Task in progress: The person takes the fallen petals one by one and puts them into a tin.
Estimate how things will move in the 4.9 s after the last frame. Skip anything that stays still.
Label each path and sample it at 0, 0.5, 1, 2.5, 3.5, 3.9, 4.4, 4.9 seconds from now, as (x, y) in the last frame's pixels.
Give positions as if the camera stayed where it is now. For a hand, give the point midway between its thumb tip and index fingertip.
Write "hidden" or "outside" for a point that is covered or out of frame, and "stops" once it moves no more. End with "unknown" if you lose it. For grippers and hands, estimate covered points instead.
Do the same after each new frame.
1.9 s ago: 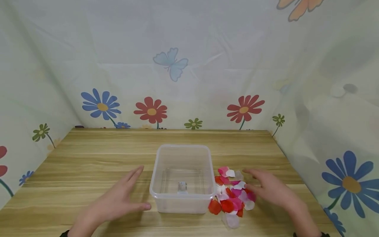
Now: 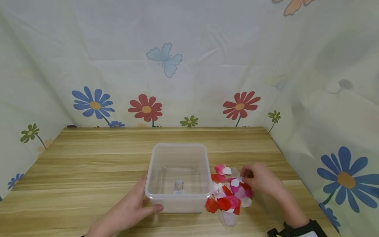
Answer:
bluish white petal: (235, 182) (236, 180) (233, 173) (202, 172) (195, 184) stops
red petal: (227, 191) (227, 191) (227, 191) (227, 191) (227, 191) (226, 188) (225, 185) (224, 176)
right hand: (242, 178) (242, 174) (239, 168) (209, 165) (221, 172) (225, 185) (226, 186) (226, 175)

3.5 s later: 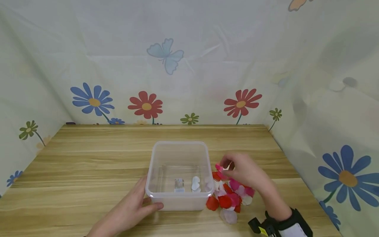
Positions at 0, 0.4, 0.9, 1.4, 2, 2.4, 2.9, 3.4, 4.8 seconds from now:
red petal: (227, 189) (227, 187) (226, 183) (225, 175) (218, 156) (205, 165) (179, 176) stops
right hand: (222, 170) (226, 183) (227, 185) (227, 173) (222, 159) (212, 168) (213, 164) (218, 174) (218, 176)

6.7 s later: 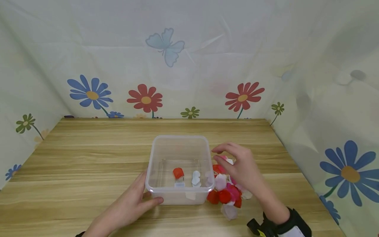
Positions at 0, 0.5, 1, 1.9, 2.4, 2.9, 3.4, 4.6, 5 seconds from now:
white petal: (229, 162) (229, 162) (227, 162) (230, 167) (229, 167) (225, 157) (216, 154) (187, 198) (187, 198)
right hand: (215, 155) (226, 153) (230, 158) (229, 164) (230, 164) (228, 155) (221, 153) (208, 159) (222, 156)

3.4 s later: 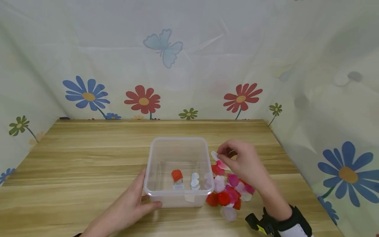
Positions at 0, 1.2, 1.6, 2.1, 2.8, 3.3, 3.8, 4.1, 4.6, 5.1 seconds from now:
white petal: (215, 155) (186, 201) stops
pink and cream petal: (222, 165) (222, 165) (222, 165) (222, 165) (223, 166) (224, 160) (221, 152) (215, 150) (201, 162) (194, 198)
right hand: (220, 155) (207, 161) (221, 158) (225, 161) (226, 163) (227, 157) (226, 152) (222, 150) (209, 161) (208, 162)

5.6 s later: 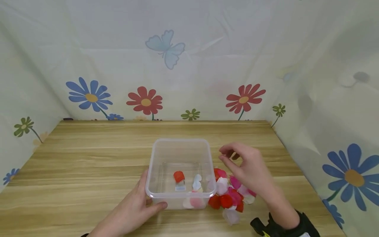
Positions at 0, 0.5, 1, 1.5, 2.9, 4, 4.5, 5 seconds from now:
magenta petal: (235, 182) (235, 182) (235, 182) (235, 179) (225, 160) (196, 182) stops
right hand: (222, 156) (236, 163) (235, 177) (234, 178) (226, 161) (209, 163) (221, 168) (223, 182)

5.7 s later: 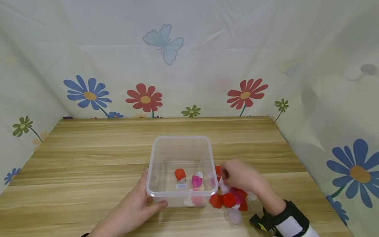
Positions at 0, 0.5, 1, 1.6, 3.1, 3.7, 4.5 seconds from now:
pale pink petal: (224, 186) (224, 177) (223, 168) (220, 150) (196, 181) stops
right hand: (227, 178) (225, 172) (225, 164) (224, 149) (221, 163) (226, 176) (227, 173)

